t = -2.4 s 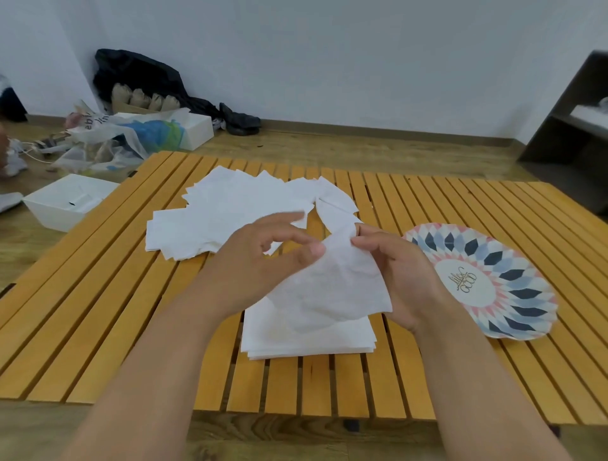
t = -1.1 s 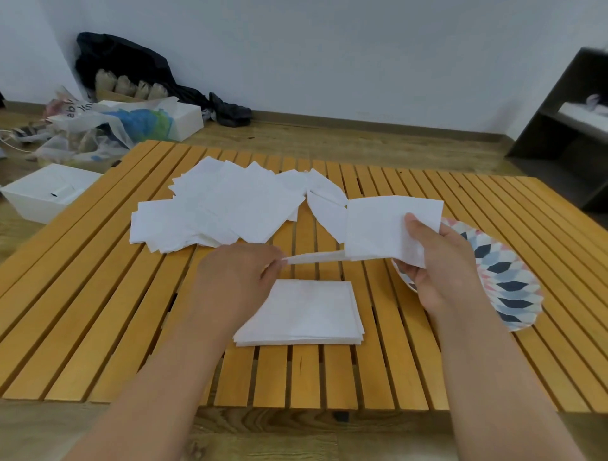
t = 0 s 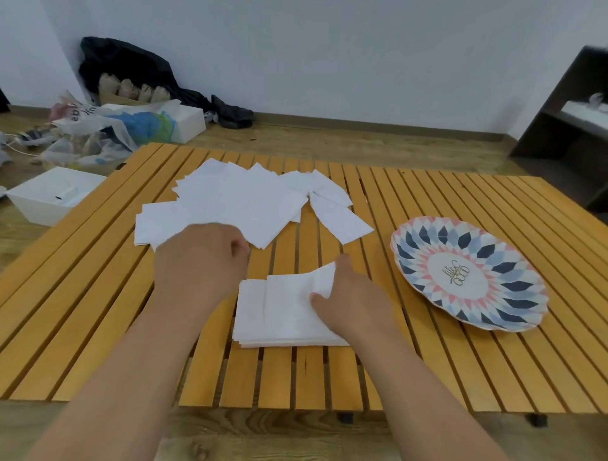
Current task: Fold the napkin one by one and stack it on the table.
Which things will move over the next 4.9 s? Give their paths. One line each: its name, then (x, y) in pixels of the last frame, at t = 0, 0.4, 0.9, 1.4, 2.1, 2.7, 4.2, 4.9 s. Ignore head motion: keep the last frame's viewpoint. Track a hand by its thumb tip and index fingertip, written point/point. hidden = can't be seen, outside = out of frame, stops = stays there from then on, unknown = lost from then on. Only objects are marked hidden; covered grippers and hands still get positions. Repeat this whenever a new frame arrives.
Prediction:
white paper napkin: (262, 203) (262, 203) (271, 205) (268, 195) (315, 274) (302, 300) hidden hidden
white paper napkin: hidden hidden hidden hidden (263, 207) (263, 207) (299, 292) (306, 312)
left hand: (229, 239)/(243, 248) (266, 236)/(257, 222) (259, 230)/(251, 227) (247, 216)/(246, 214) (260, 263)/(272, 269) (237, 262)/(237, 252) (264, 269)/(268, 262) (236, 262)/(233, 253)
right hand: (314, 286)/(335, 254) (324, 285)/(319, 268) (323, 291)/(311, 272) (321, 287)/(309, 263) (334, 277)/(337, 265) (327, 299)/(361, 270) (344, 270)/(349, 263) (367, 264)/(380, 257)

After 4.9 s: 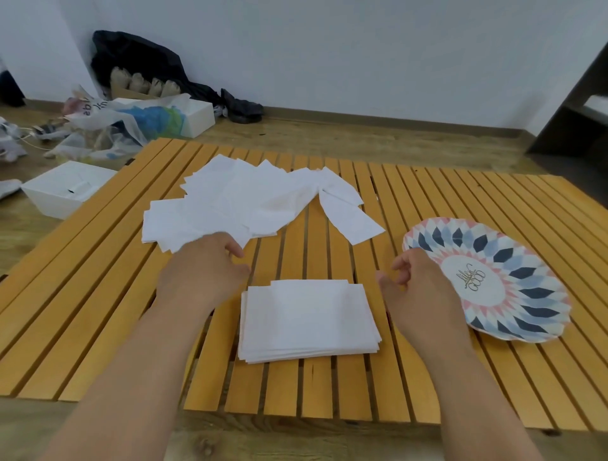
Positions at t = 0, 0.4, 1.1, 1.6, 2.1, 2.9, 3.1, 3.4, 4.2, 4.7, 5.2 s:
white paper napkin: (266, 205) (267, 204) (274, 195) (302, 264) (313, 287) (303, 318) (307, 324) (307, 324) (307, 324) (307, 324) hidden
white paper napkin: hidden hidden hidden hidden hidden (263, 201) (263, 201) (266, 199) (296, 226) (304, 284) (306, 312)
left hand: (243, 263)/(240, 253) (237, 230)/(231, 231) (212, 138)/(215, 153) (246, 227)/(264, 234) (279, 291)/(285, 264) (238, 282)/(261, 291) (239, 252)/(256, 257) (267, 228)/(265, 208) (224, 223)/(239, 222) (251, 235)/(270, 247) (265, 284)/(260, 277)
right hand: (378, 268)/(392, 261) (378, 284)/(381, 282) (366, 260)/(368, 253) (336, 262)/(320, 259) (352, 278)/(344, 260) (339, 302)/(341, 287) (336, 306)/(339, 284) (337, 305)/(338, 278) (351, 253)/(360, 236) (352, 269)/(343, 261) (342, 291)/(350, 299)

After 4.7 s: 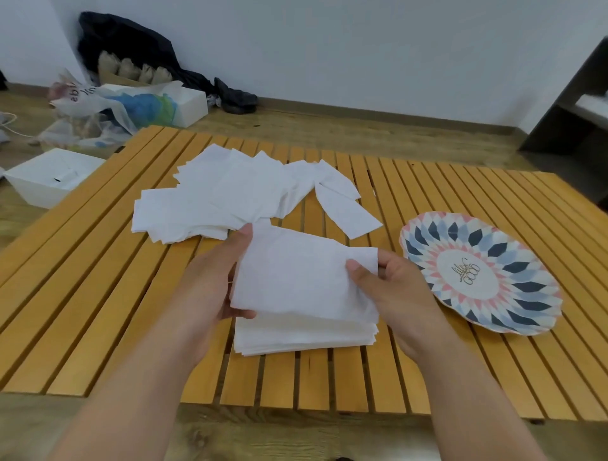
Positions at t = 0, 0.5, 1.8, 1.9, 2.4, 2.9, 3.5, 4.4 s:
white paper napkin: (302, 276) (303, 304) (300, 310) (300, 310) (300, 310) hidden hidden hidden
white paper napkin: (249, 190) (249, 190) (254, 199) (252, 196) (278, 258) (306, 315) (301, 301) (299, 312)
white paper napkin: hidden hidden hidden hidden hidden hidden (177, 208) (188, 201)
left hand: (248, 225)/(268, 238) (262, 276)/(256, 269) (228, 187)/(227, 191) (216, 174)/(221, 190) (205, 222)/(238, 197) (249, 225)/(303, 285) (276, 291)/(281, 271) (206, 209)/(208, 209)
right hand: (350, 261)/(341, 254) (339, 284)/(347, 292) (339, 268)/(345, 244) (340, 266)/(344, 243) (341, 263)/(337, 240) (331, 279)/(318, 269) (336, 292)/(327, 292) (317, 298)/(323, 274)

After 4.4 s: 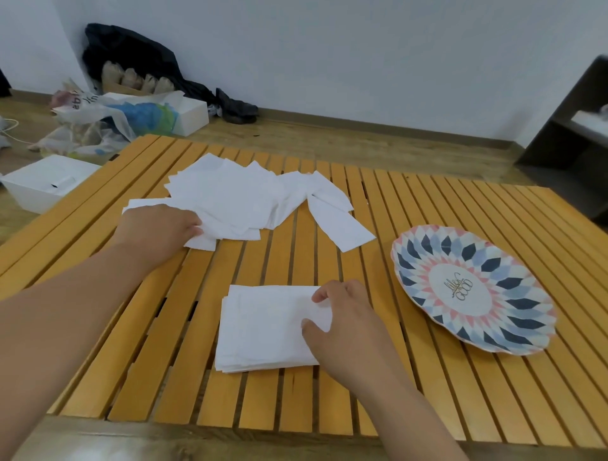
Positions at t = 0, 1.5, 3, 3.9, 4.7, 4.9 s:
white paper napkin: (176, 211) (247, 238) (249, 325) (275, 310) (286, 297) (297, 290)
left hand: (195, 219)/(198, 219) (219, 237)/(232, 233) (233, 287)/(249, 309) (206, 268)/(225, 256) (258, 285)/(271, 274) (261, 316)/(290, 277)
right hand: (302, 313)/(310, 288) (313, 262)/(306, 253) (327, 271)/(315, 269) (325, 301)/(328, 298) (320, 276)/(321, 255) (328, 269)/(334, 248)

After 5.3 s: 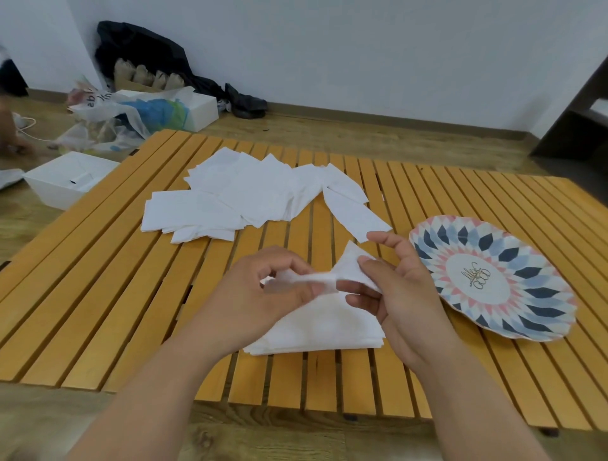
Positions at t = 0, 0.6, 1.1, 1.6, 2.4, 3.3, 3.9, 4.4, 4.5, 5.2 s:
white paper napkin: (333, 273) (311, 275) (330, 295) (319, 291) (304, 312) (303, 311) (303, 311) hidden hidden hidden
white paper napkin: (190, 210) (190, 210) (190, 210) (190, 210) (190, 210) (195, 213) (212, 223) (277, 258) (284, 279) (342, 278)
left hand: (331, 285)/(323, 282) (276, 248)/(295, 260) (341, 331)/(316, 262) (280, 257)/(289, 276) (241, 270)/(233, 269) (210, 220)/(209, 212) (191, 216)/(190, 220) (208, 201)/(229, 204) (222, 215)/(244, 212) (288, 245)/(323, 274)
right hand: (357, 258)/(359, 236) (339, 273)/(335, 275) (342, 270)/(340, 273) (348, 271)/(347, 264) (344, 289)/(356, 276) (346, 293)/(367, 263) (343, 299)/(363, 265) (336, 257)/(344, 228) (342, 254)/(324, 241) (342, 265)/(346, 230)

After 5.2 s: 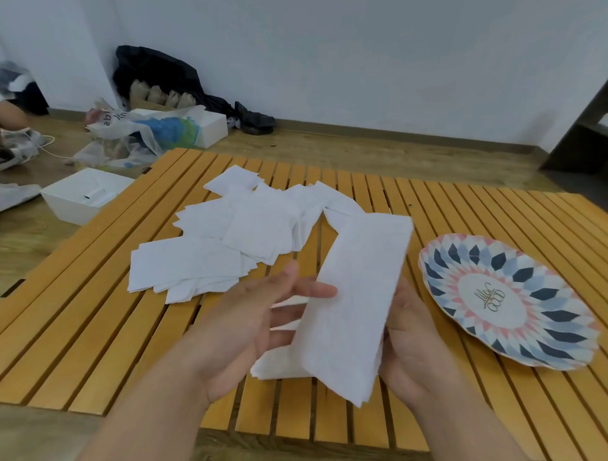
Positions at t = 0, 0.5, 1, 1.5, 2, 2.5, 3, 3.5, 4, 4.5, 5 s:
white paper napkin: (353, 304) (307, 334) (313, 331) (313, 331) (313, 331) (313, 331) hidden hidden hidden hidden hidden
white paper napkin: (185, 260) (185, 260) (185, 260) (190, 264) (231, 213) (361, 295) (317, 326) (315, 332) stops
white paper napkin: hidden hidden hidden hidden hidden (184, 267) (184, 267) (187, 264) (226, 222) (328, 323) (337, 312)
left hand: (299, 269)/(334, 298) (284, 305)/(308, 292) (175, 269)/(186, 257) (193, 271)/(196, 262) (213, 210)/(222, 211) (338, 268)/(330, 267) (283, 304)/(273, 267) (188, 278)/(172, 261) (193, 220)/(205, 226) (308, 278)/(314, 307) (294, 294)/(296, 289)
right hand: (353, 290)/(356, 252) (355, 305)/(364, 286) (362, 311)/(365, 315) (361, 308)/(364, 312) (365, 280)/(370, 292) (377, 289)/(369, 254) (356, 310)/(366, 288) (357, 307)/(379, 267) (364, 295)/(374, 270) (356, 288)/(358, 261) (367, 291)/(366, 301)

